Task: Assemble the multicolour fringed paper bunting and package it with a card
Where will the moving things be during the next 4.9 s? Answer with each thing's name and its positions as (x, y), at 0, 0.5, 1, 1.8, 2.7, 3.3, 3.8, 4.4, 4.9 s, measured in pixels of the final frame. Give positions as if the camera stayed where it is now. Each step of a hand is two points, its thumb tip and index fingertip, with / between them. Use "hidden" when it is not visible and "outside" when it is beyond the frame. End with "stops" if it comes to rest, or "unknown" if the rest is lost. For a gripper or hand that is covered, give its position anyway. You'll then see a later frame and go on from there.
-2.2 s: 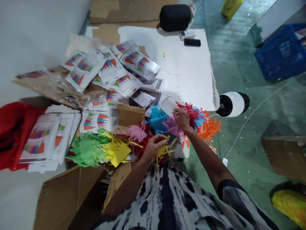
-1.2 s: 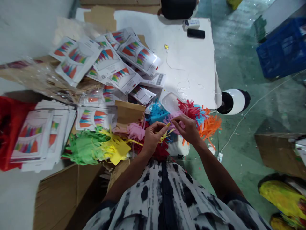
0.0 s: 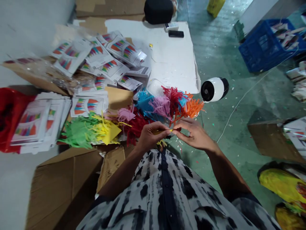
yellow paper tassel: (162, 137) (163, 136) (165, 138) (169, 138) (149, 131) (148, 105) stops
yellow fringed tassel paper: hidden hidden hidden hidden hidden hidden hidden (95, 127) (83, 128)
left hand: (172, 132)/(169, 133) (173, 137)/(173, 139) (175, 140)/(174, 138) (178, 141)/(174, 140) (144, 140)/(144, 139) (112, 140)/(114, 135) (106, 135)/(108, 136) (100, 132)/(100, 132) (73, 140)/(73, 136)
right hand: (173, 132)/(174, 133) (175, 137)/(175, 138) (178, 139)/(178, 142) (179, 142)/(180, 140) (158, 126)/(160, 128) (159, 124)/(163, 119) (132, 133)/(129, 128) (101, 127)/(103, 127) (82, 123)/(91, 122)

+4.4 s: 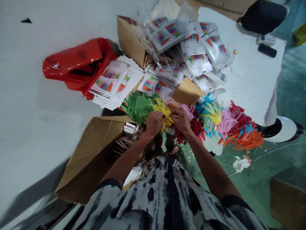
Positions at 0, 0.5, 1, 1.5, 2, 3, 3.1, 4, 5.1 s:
yellow fringed tassel paper: (164, 111) (165, 110) (196, 111) (224, 183) (223, 161) (214, 147) (216, 146) stops
left hand: (165, 118)/(165, 117) (151, 116)/(147, 110) (148, 111)/(147, 104) (217, 192)/(207, 183) (223, 160)/(215, 152) (210, 152)/(212, 150) (212, 148)/(211, 148) (213, 142)/(211, 139) (207, 143)/(208, 142)
right hand: (171, 114)/(171, 114) (171, 106)/(173, 108) (222, 102)/(217, 105) (234, 175)/(233, 178) (234, 168)/(226, 165) (215, 158)/(213, 151) (220, 155)/(216, 151) (223, 149)/(221, 151) (222, 158)/(219, 152)

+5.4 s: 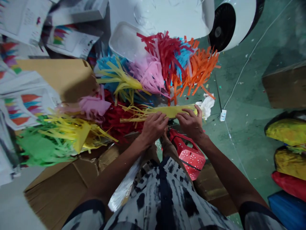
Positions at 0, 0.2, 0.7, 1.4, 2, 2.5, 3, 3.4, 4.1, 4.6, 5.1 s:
yellow fringed tassel paper: (169, 112) (171, 112) (171, 112) (168, 114) (167, 113) (169, 112) (161, 113) (169, 112) (170, 111) (168, 112) (167, 111)
left hand: (165, 122)/(168, 119) (171, 121)/(173, 116) (170, 120)/(171, 116) (160, 116)/(158, 117) (158, 112)/(156, 110) (163, 121)/(170, 117) (148, 115)/(151, 116) (168, 116)/(167, 116) (168, 116)/(166, 116) (162, 114)/(161, 114) (161, 110)/(157, 111)
right hand: (179, 118)/(175, 118) (179, 116)/(176, 118) (181, 115)/(178, 117) (177, 113)/(179, 115) (175, 110)/(178, 111) (186, 124)/(179, 118) (177, 117)/(172, 114) (174, 115)/(174, 114) (177, 113)/(175, 114) (175, 112)/(176, 113) (175, 110)/(177, 111)

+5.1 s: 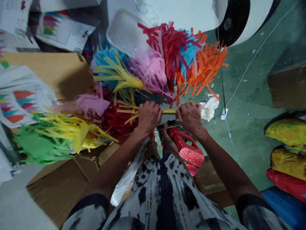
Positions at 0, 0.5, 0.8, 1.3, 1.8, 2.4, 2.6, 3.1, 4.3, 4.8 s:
yellow fringed tassel paper: (169, 111) (170, 111) (174, 111) (171, 110) (170, 110) (170, 121) (169, 122) (170, 127) (80, 117) (14, 125)
left hand: (162, 110)/(159, 111) (158, 118)/(163, 116) (166, 116)/(168, 116) (167, 112)/(166, 112) (164, 110)/(164, 106) (167, 129)/(171, 122) (166, 129)/(170, 125) (170, 132)/(170, 133) unknown
right hand: (178, 110)/(179, 111) (184, 117)/(178, 113) (184, 114)/(179, 113) (176, 111)/(176, 111) (179, 108)/(179, 110) (174, 125)/(171, 121) (171, 126)/(170, 123) (176, 128)/(171, 129) (134, 128)/(143, 133) outside/(28, 101)

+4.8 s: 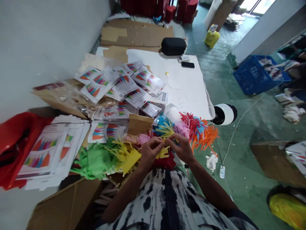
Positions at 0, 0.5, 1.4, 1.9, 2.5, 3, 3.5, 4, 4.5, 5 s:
yellow fringed tassel paper: (163, 149) (156, 152) (183, 178) (205, 208) (218, 224) (214, 215) (228, 222) outside (226, 225) (214, 220)
left hand: (166, 143)/(164, 145) (161, 143)/(157, 146) (191, 172)/(180, 165) unknown
right hand: (166, 140)/(167, 143) (174, 118)/(177, 116) (190, 132)/(187, 130) (210, 196)/(202, 186) (227, 210)/(225, 210) (225, 201)/(219, 201) (254, 221)/(246, 212) (250, 223)/(244, 218) (241, 225)/(233, 217) (228, 212)/(225, 212)

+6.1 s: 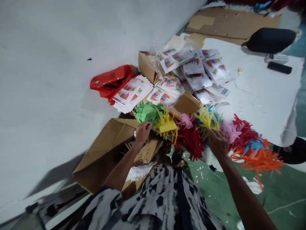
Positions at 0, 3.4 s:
stack of green fringed paper: (147, 112) (109, 101)
left hand: (152, 125)/(152, 125) (103, 80)/(106, 83)
right hand: (210, 135)/(206, 129) (221, 95)/(217, 96)

